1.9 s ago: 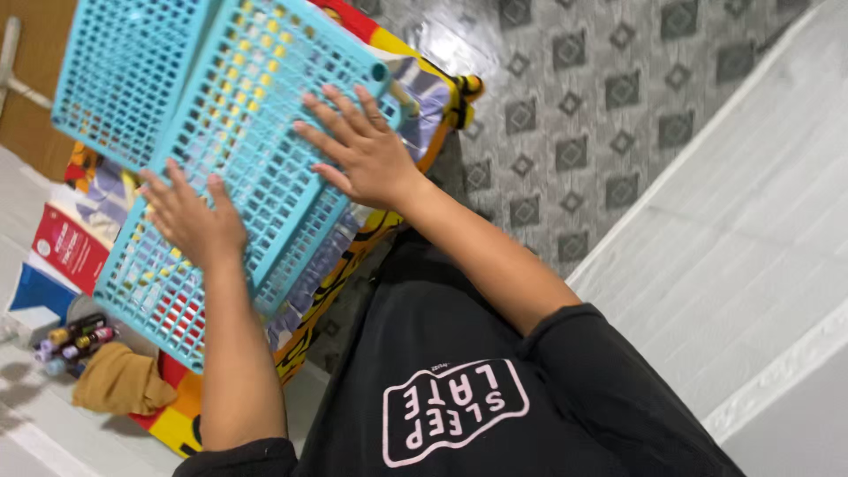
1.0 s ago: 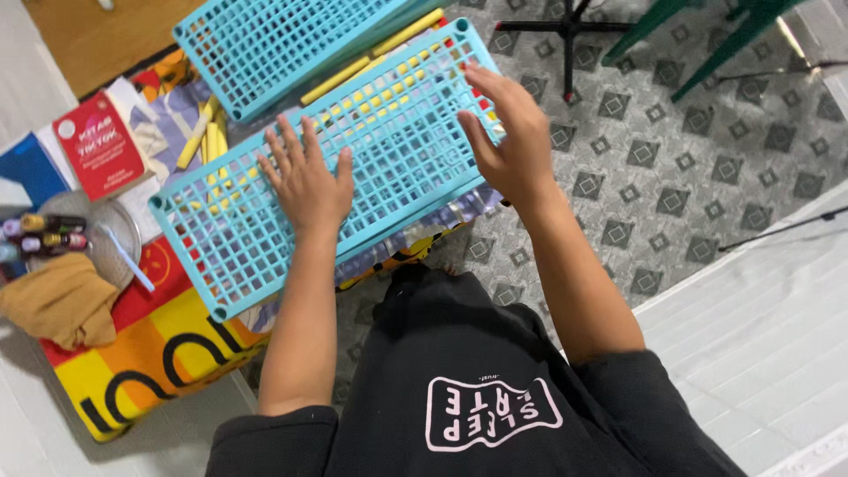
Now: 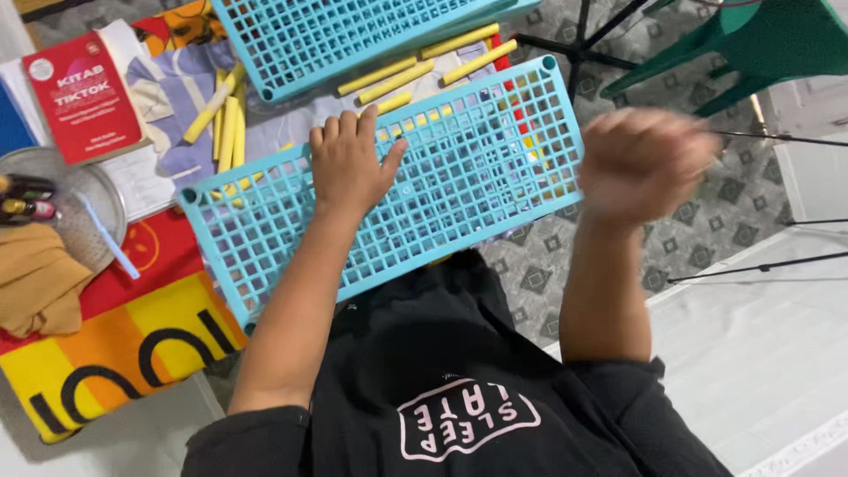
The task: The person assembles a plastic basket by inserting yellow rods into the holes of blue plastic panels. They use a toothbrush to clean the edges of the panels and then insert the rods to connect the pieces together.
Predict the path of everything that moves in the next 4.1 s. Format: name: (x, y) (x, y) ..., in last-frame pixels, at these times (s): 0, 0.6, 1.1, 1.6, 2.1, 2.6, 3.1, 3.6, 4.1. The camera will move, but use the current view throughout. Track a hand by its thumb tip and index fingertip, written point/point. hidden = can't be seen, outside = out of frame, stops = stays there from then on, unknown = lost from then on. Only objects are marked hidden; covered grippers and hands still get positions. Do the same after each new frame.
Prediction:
blue plastic lattice shelf panel: (391, 189) (391, 197) (429, 195) (415, 206) (407, 197) (401, 196) (415, 212) (402, 209) (392, 204)
left hand: (404, 151)/(371, 115) (407, 149)/(380, 117) (175, 141)/(155, 133) (180, 235)/(191, 220) (180, 215)/(207, 214) (205, 215)/(212, 213) (150, 156)/(145, 140) (326, 212)/(291, 163) (364, 189)/(325, 153)
right hand: (692, 149)/(661, 175) (615, 13)/(588, 54) (577, 32)/(568, 64) (580, 94)/(579, 103) (577, 81)/(571, 84) (538, 96)/(530, 92) (563, 143)/(574, 115) (524, 199)/(542, 157) (603, 76)/(601, 68)

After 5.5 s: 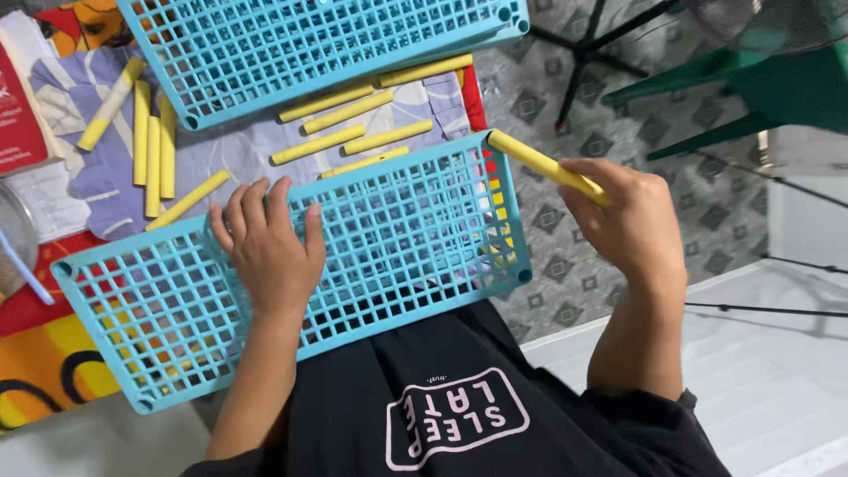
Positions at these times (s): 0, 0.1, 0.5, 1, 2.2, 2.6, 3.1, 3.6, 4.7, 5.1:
blue plastic lattice shelf panel: (307, 268) (300, 276) (298, 287) (294, 287) (333, 268) (332, 249) (314, 286) (333, 255) (327, 276) (311, 292)
yellow plastic rod: (554, 170) (549, 182) (540, 147) (546, 148) (555, 129) (559, 129) (557, 147) (553, 117) (551, 148) (561, 155)
left hand: (316, 208)/(286, 184) (317, 213)/(285, 187) (323, 216)/(291, 188) (328, 217)/(298, 190) (527, 154)/(530, 131) (519, 156)/(525, 125) (519, 173)/(524, 153) (525, 150)/(524, 121) (523, 165)/(483, 153) (525, 165)/(489, 151)
right hand: (561, 190)/(568, 162) (557, 198)/(560, 171) (546, 155)/(542, 135) (548, 157)/(543, 139) (519, 130)/(510, 135) (536, 107)/(521, 105) (550, 184)/(547, 172) (577, 79)/(571, 137) (555, 106)/(577, 139) (605, 110)/(581, 126)

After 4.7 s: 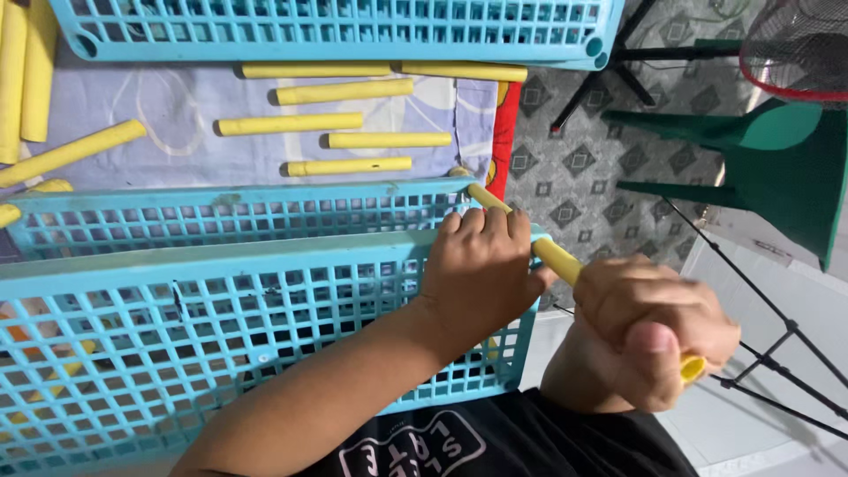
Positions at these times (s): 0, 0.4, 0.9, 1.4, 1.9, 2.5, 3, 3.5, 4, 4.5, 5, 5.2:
blue plastic lattice shelf panel: (262, 356) (246, 340) (255, 333) (269, 347) (371, 387) (379, 371) (378, 365) (375, 371) (365, 366) (359, 354) (359, 343) (363, 348)
yellow plastic rod: (603, 298) (605, 290) (700, 327) stops
yellow plastic rod: (390, 139) (390, 139) (393, 143) (579, 178) outside outside (634, 437) (648, 472) outside outside (623, 436) (634, 473)
left hand: (550, 264)/(509, 233) (553, 268)/(517, 235) (549, 291)/(514, 256) (566, 283)/(533, 249) (628, 265)/(590, 238) (648, 238)/(610, 214) (655, 247)/(616, 219) (657, 248)/(626, 221) (650, 243)/(618, 216) (643, 242)/(617, 211) (642, 240)/(622, 208) (647, 242)/(637, 215)
right hand: (658, 326)/(653, 346) (712, 338)/(660, 309) (425, 148)/(426, 128) (560, 219)/(565, 200) outside (664, 438)/(632, 430) (628, 383)/(608, 392) (651, 414)/(621, 408) (619, 435)/(632, 421) (597, 414)/(602, 396) (583, 383)/(583, 382) (597, 401)/(601, 394)

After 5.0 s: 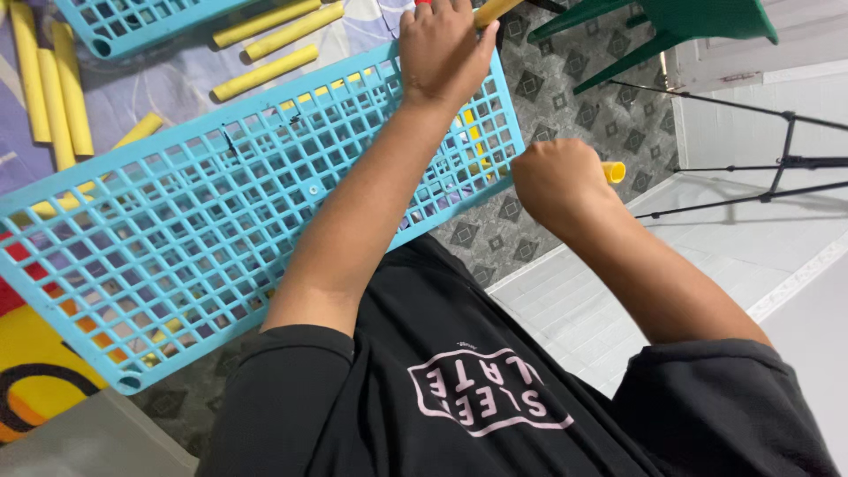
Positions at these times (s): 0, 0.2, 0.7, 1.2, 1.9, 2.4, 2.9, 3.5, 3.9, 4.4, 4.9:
blue plastic lattice shelf panel: (302, 193) (307, 194) (307, 190) (311, 189) (302, 178) (290, 238) (290, 238) (307, 211) (325, 191) (313, 190) (304, 198)
yellow plastic rod: (567, 170) (571, 166) (579, 168) (582, 169) (744, 136) (535, 126) (398, 44) stops
yellow plastic rod: (294, 30) (294, 30) (294, 30) (294, 30) (294, 30) (316, 43) outside (589, 152) (615, 179) (682, 181) (677, 156)
left hand: (493, 24)/(459, 6) (498, 24)/(473, 3) (498, 26)/(484, 0) (500, 24)/(484, 6) (487, 26)/outside (309, 53)/(307, 51) (328, 6)/outside (592, 165)/(597, 133) (605, 193)/(619, 172) (546, 208)/(570, 148) (538, 195)/(562, 136)
right hand: (536, 180)/(538, 184) (542, 170)/(544, 167) (584, 165)/(598, 174) (590, 173)/(604, 157) (757, 117)/(720, 143) (524, 139)/(522, 137) (426, 50)/(418, 21) (562, 188)/(564, 166) (557, 191)/(571, 170) (649, 177)/(647, 195) (670, 156)/(643, 173)

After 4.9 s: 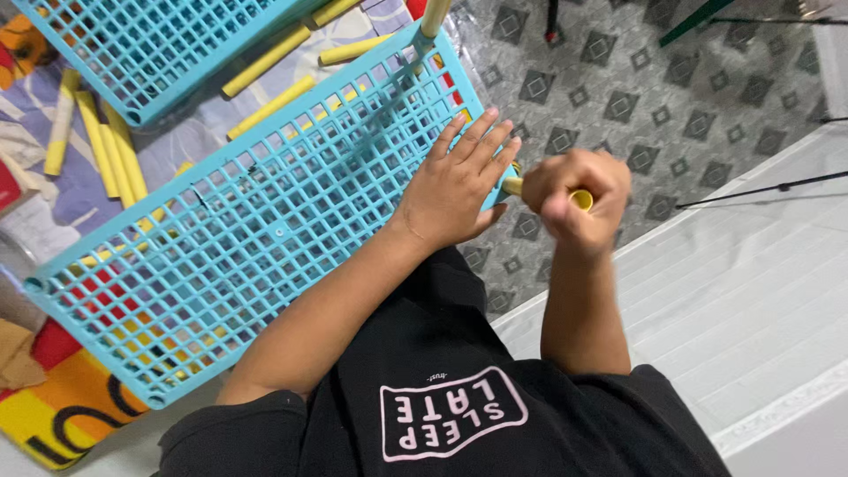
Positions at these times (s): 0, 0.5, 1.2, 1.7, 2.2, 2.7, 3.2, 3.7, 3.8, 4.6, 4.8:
blue plastic lattice shelf panel: (278, 231) (281, 224) (289, 216) (268, 250) stops
yellow plastic rod: (546, 192) (550, 202) (598, 233) (560, 290) (350, 266) (286, 259) (316, 270) (363, 262) (367, 262) (365, 274) (363, 288)
left hand: (500, 207)/(514, 139) (497, 210)/(517, 148) (502, 209)/(513, 152) (509, 277)/(514, 223) (320, 298)/(311, 261) (252, 308)/(227, 286) (267, 291)/(254, 276) (302, 293)/(283, 271) (303, 293)/(286, 271) (304, 292)/(291, 280) (312, 283)/(303, 277)
right hand: (555, 187)/(559, 196) (571, 158)/(566, 202) (620, 203)/(623, 230) (645, 262)/(578, 264) (408, 235)/(396, 219) (358, 214)/(352, 204) (361, 265)/(366, 243) (420, 251)/(426, 229) (423, 251)/(429, 234) (419, 272)/(419, 258) (398, 311)/(388, 290)

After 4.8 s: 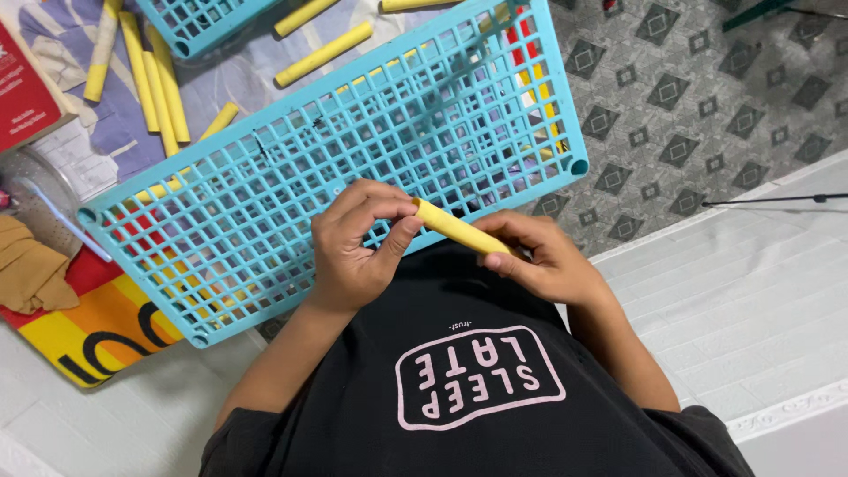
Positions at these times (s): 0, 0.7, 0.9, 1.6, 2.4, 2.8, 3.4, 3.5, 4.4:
blue plastic lattice shelf panel: (355, 172) (309, 186) (310, 189) (313, 201) (271, 217) (286, 194) (283, 193) (283, 192) (277, 216)
yellow plastic rod: (417, 3) (417, 3) (417, 3) (417, 3) (417, 3) (417, 3) (417, 3) (417, 3) (169, 348)
yellow plastic rod: (461, 231) (626, 199) (625, 197) (627, 195) (549, 195) stops
yellow plastic rod: outside outside outside outside outside outside outside outside (218, 273)
left hand: (420, 217)/(409, 210) (396, 191)/(357, 135) (395, 193)/(361, 140) (401, 193)/(364, 142) (272, 168)/(246, 134) (333, 7)/outside (408, 8)/outside outside (167, 325)/(215, 306)
right hand: (485, 261)/(472, 238) (621, 217)/(628, 191) (620, 213)/(621, 192) (613, 200)/(626, 208) (398, 210)/(383, 153) (373, 199)/(372, 142) (356, 201)/(360, 141) (356, 200)/(360, 138) (364, 205)/(359, 174)

